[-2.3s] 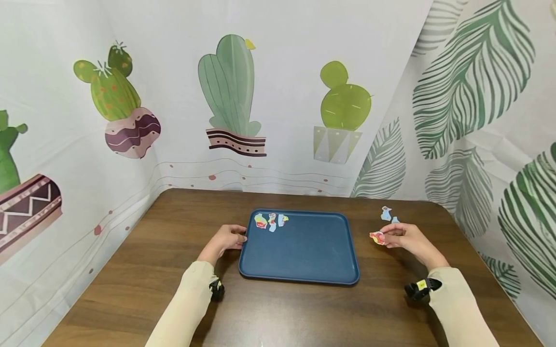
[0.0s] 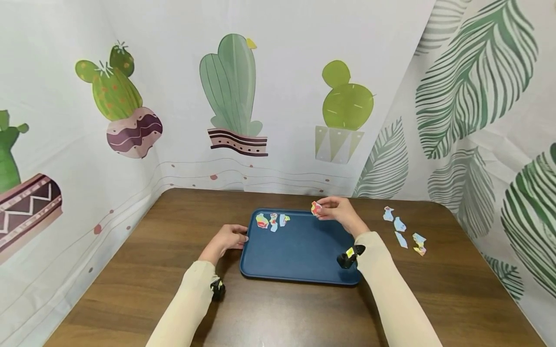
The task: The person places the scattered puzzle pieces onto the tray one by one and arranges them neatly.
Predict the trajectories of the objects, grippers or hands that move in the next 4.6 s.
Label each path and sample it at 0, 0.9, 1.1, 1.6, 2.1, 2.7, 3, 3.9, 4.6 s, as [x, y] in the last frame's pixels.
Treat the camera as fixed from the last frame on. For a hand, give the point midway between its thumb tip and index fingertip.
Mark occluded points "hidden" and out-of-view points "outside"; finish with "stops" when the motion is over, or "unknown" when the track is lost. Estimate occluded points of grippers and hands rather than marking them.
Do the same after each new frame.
red and yellow puzzle piece: [316, 208] [297, 218] stops
right hand: [319, 208] [298, 216] [297, 217] [297, 219] [296, 219] [298, 219] [306, 213] [352, 211] [397, 220]

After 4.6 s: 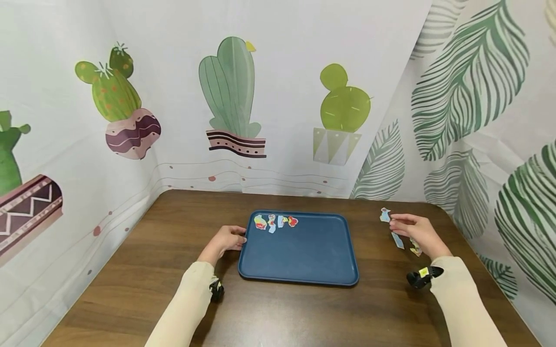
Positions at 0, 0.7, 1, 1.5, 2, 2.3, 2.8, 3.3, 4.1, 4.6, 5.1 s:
narrow light blue puzzle piece: [398, 241] [398, 241] [396, 241] [396, 240] [395, 238] [393, 235] [380, 227] [362, 219] [333, 212] [317, 215] [304, 220]
right hand: [393, 221] [402, 236] [398, 239] [397, 240] [397, 235] [396, 232] [382, 224] [364, 216] [335, 210] [319, 212] [306, 218]

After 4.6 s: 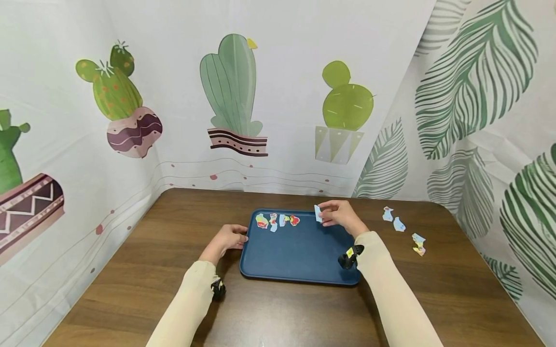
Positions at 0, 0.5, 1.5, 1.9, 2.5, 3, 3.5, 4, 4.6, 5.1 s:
narrow light blue puzzle piece: [319, 214] [306, 220] stops
right hand: [321, 211] [308, 217] [306, 220] [306, 221] [320, 210] [352, 208] [395, 217] [418, 226] [426, 238] [424, 240]

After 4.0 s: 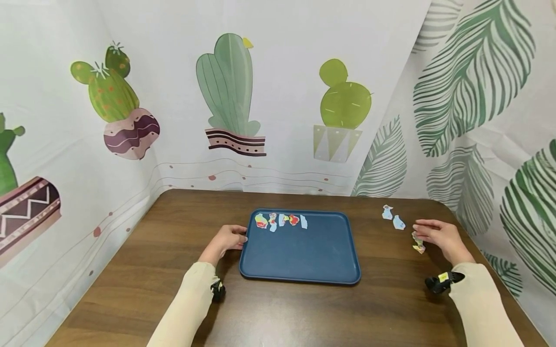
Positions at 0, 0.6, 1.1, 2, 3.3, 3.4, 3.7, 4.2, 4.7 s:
blue and yellow puzzle piece: [418, 243] [418, 243] [419, 242] [418, 238] [376, 220] [373, 219] [360, 215] [342, 214] [328, 217]
right hand: [417, 224] [426, 236] [423, 238] [421, 234] [379, 214] [376, 213] [364, 211] [345, 208] [330, 212]

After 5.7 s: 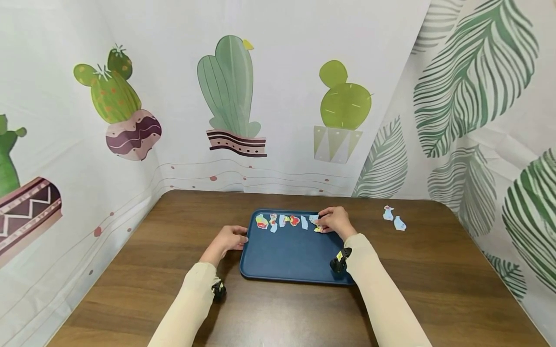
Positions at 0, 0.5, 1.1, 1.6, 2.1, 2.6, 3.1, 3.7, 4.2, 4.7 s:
right hand: [318, 219] [317, 220] [316, 220] [319, 215] [349, 207] [386, 210] [403, 214] [403, 223] stops

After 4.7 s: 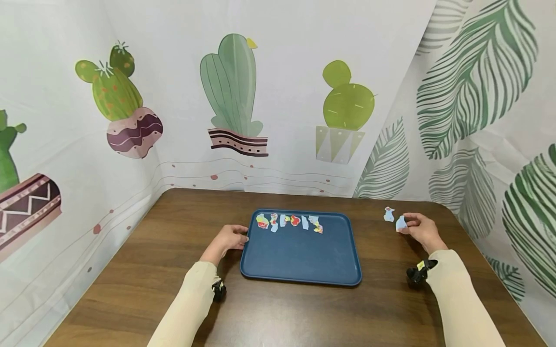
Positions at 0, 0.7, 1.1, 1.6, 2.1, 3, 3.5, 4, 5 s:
wide light blue puzzle piece: [400, 224] [386, 218] [373, 214] [355, 212] [338, 214] [329, 223] stops
right hand: [405, 224] [392, 214] [379, 211] [361, 210] [344, 212] [333, 220] [332, 221] [333, 221] [383, 207]

